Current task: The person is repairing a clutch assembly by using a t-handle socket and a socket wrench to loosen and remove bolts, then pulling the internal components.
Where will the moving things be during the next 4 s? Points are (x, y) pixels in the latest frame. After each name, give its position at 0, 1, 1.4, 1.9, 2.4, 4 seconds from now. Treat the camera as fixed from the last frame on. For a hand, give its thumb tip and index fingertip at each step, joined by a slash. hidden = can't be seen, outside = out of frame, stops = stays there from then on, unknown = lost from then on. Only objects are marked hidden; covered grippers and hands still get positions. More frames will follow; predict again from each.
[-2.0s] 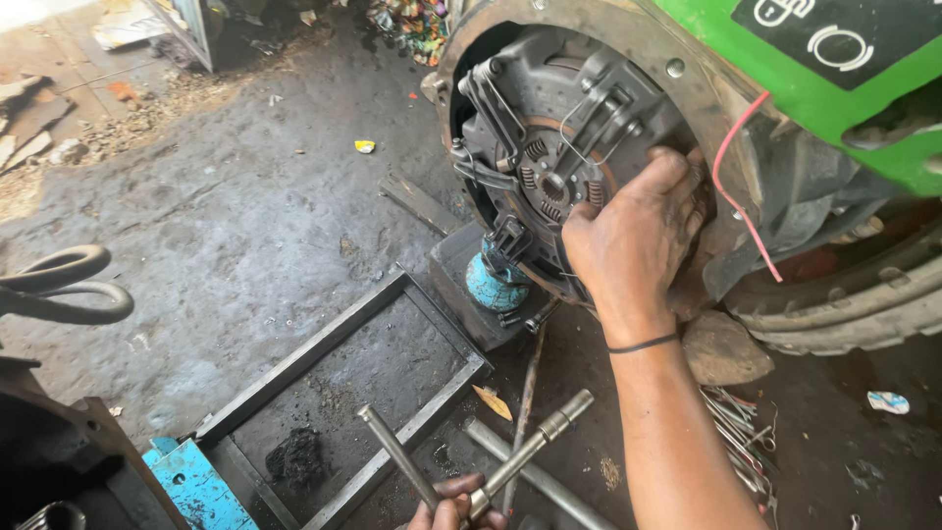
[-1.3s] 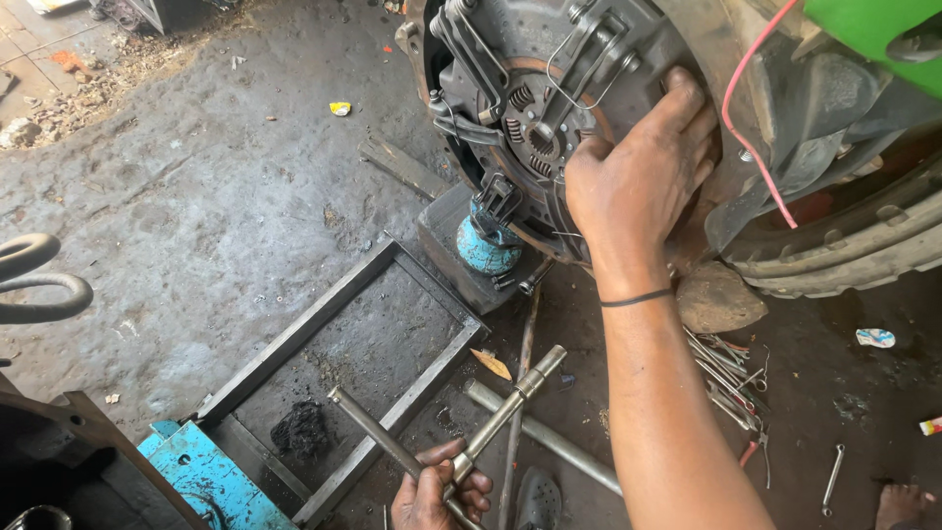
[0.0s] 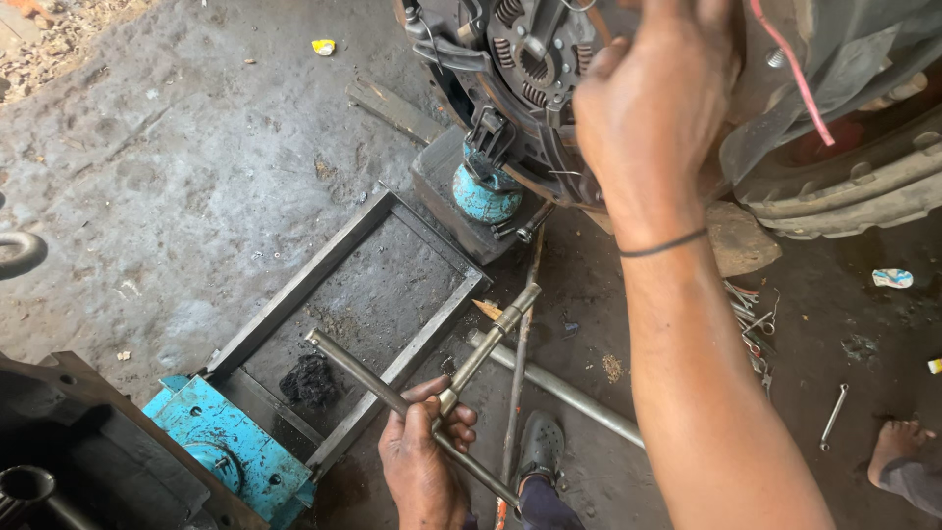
steel sliding T-handle bar: (415, 421) (420, 393) (418, 354) (381, 315) (395, 328) hidden
steel extension bar with socket: (489, 344) (450, 338) (451, 309) (412, 278) (430, 293) hidden
left hand: (425, 404)/(442, 383) (434, 382)/(437, 370) (430, 345)/(436, 337) (393, 306)/(394, 297) (407, 318)/(411, 309) (736, 321)/(737, 326)
right hand: (627, 41)/outside (523, 226)/(519, 223) (519, 231)/(520, 214) (518, 232)/(525, 212) (514, 236)/(529, 211) (634, 348)/(642, 340)

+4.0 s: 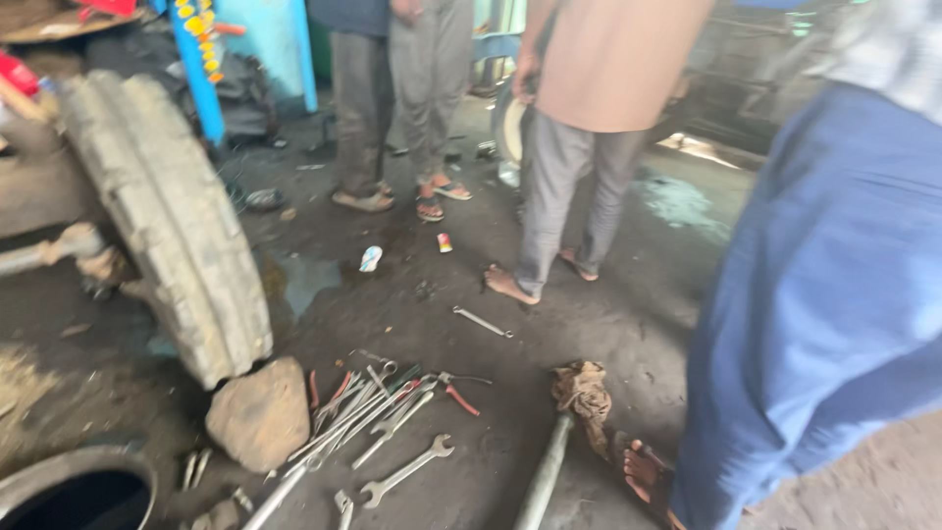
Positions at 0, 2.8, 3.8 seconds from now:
left hand: (314, 385)/(323, 382) outside unknown
right hand: outside (418, 502)/(415, 497) unknown

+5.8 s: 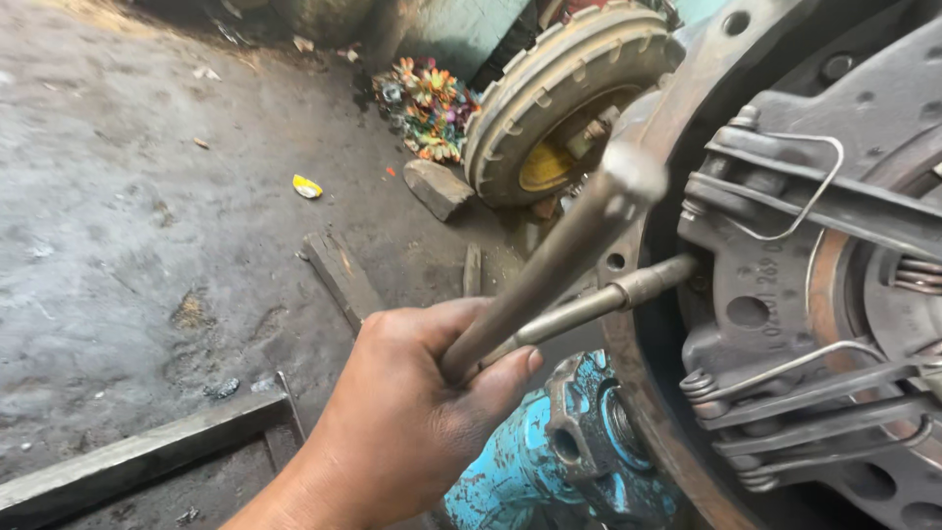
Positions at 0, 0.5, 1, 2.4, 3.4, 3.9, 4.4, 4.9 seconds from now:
steel sliding T-handle bar: (542, 272) (639, 242) (671, 375) (720, 505) (518, 424) (541, 427) (736, 368) outside
steel extension bar with socket: (589, 306) (613, 294) (642, 280) (680, 337) (649, 300) (637, 313) (711, 306) (731, 331)
left hand: (530, 360)/(523, 338) (529, 336)/(536, 313) (580, 312)/(594, 254) (596, 367)/(615, 327) (550, 385)/(571, 327) (576, 416)/(573, 357) (682, 346)/(630, 343) (726, 177)/(627, 260)

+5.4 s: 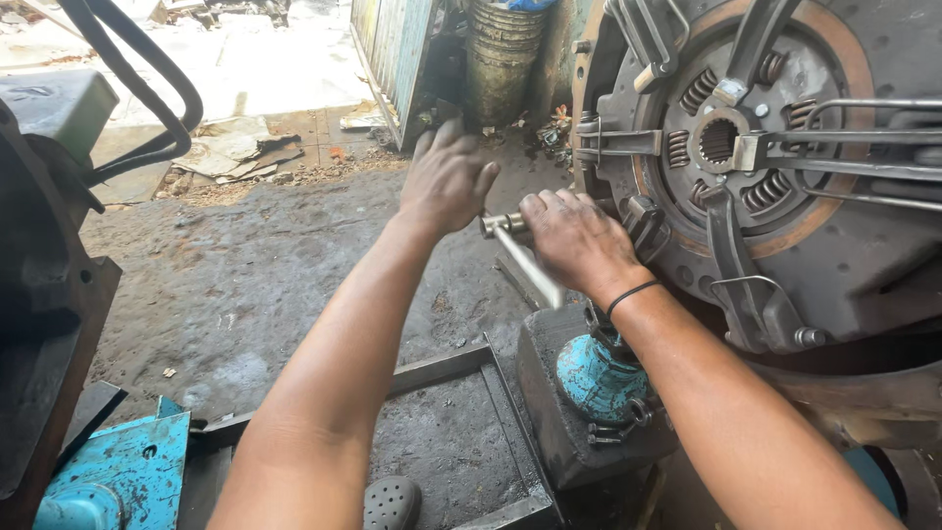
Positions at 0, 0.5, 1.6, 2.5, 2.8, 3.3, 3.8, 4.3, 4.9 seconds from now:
steel sliding T-handle bar: (523, 262) (490, 238) (492, 277) (366, 357) (453, 444) (501, 448) stops
steel extension bar with socket: (515, 222) (522, 234) (516, 237) (517, 232) (524, 235) (528, 214) (549, 215) (556, 211) (547, 213)
left hand: (490, 163)/(478, 171) (514, 230)/(529, 255) (502, 203)/(504, 222) (356, 284)/(355, 299) (438, 374)/(445, 396) (525, 221)/(516, 191) (542, 232)/(530, 215) (535, 197)/(525, 223) (528, 198)/(526, 215)
right hand: (532, 228)/(535, 220) (534, 232)/(524, 220) (534, 233)/(517, 224) (537, 227)/(518, 214) (540, 234)/(522, 219) (541, 224)/(530, 203) (548, 224)/(554, 194) (547, 224)/(547, 212) (550, 218)/(552, 208)

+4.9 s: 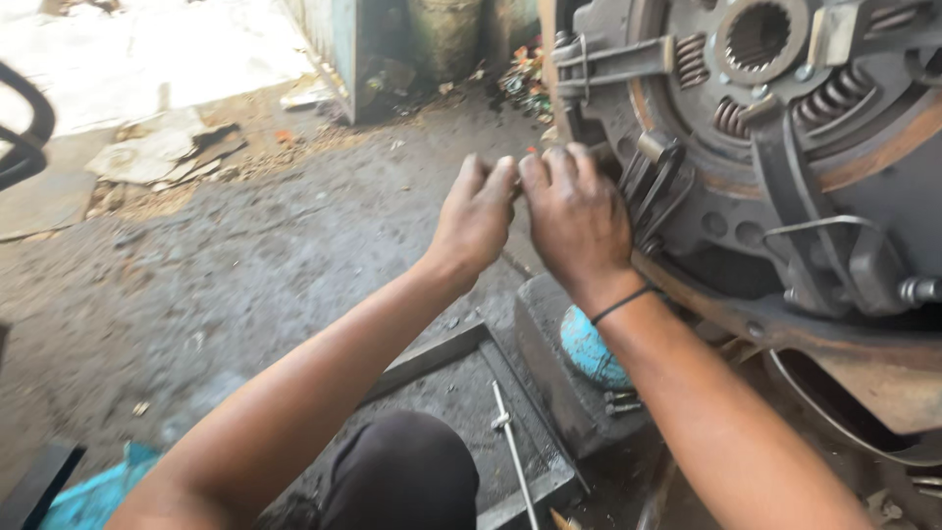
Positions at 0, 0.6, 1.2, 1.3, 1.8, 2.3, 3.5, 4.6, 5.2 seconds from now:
steel extension bar with socket: (527, 177) (531, 184) (531, 185) (524, 195) (525, 197) (525, 192) (526, 192) (518, 197) (536, 185)
left hand: (501, 161)/(501, 182) (501, 179)/(510, 195) (530, 188)/(526, 170) (510, 170)/(515, 175) (492, 168)/(495, 179) (496, 171)/(506, 193) (515, 172)/(505, 172) (484, 169)/(493, 189) (519, 186)/(495, 161)
right hand: (533, 183)/(534, 169) (543, 187)/(541, 176) (541, 190)/(542, 179) (539, 192)/(539, 182) (544, 192)/(541, 180) (542, 192)/(542, 181) (542, 197)/(536, 174) (541, 203)/(536, 179) (547, 192)/(550, 173)

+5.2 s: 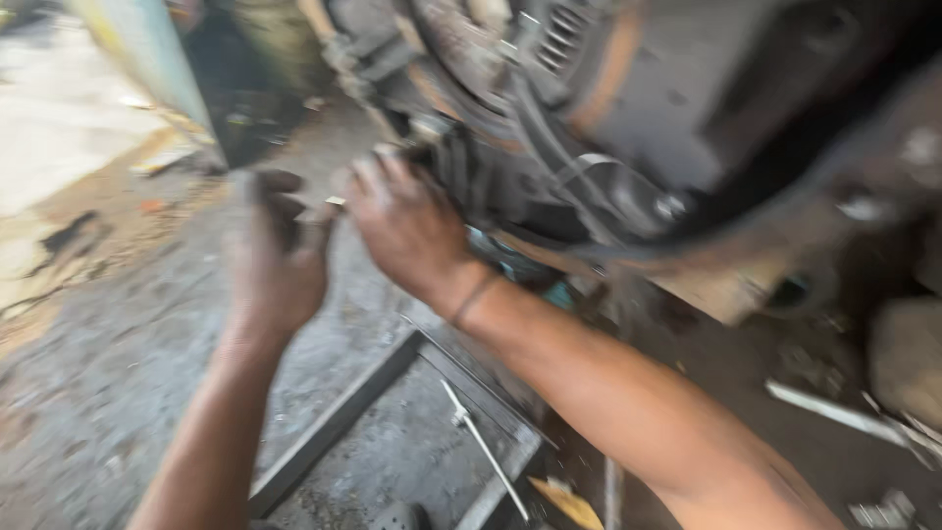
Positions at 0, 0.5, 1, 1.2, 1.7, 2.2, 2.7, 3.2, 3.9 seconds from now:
steel extension bar with socket: (341, 202) (329, 206) (316, 211) (326, 225) (322, 222) (335, 216) (340, 217) (319, 195) (349, 229)
right hand: (357, 205)/(352, 185) (370, 237)/(375, 229) (355, 213)/(354, 196) (342, 218)/(342, 207) (337, 214)/(318, 191) (343, 205)/(334, 191) (359, 210)/(358, 202) (291, 236)/(283, 215) (372, 220)/(361, 199)

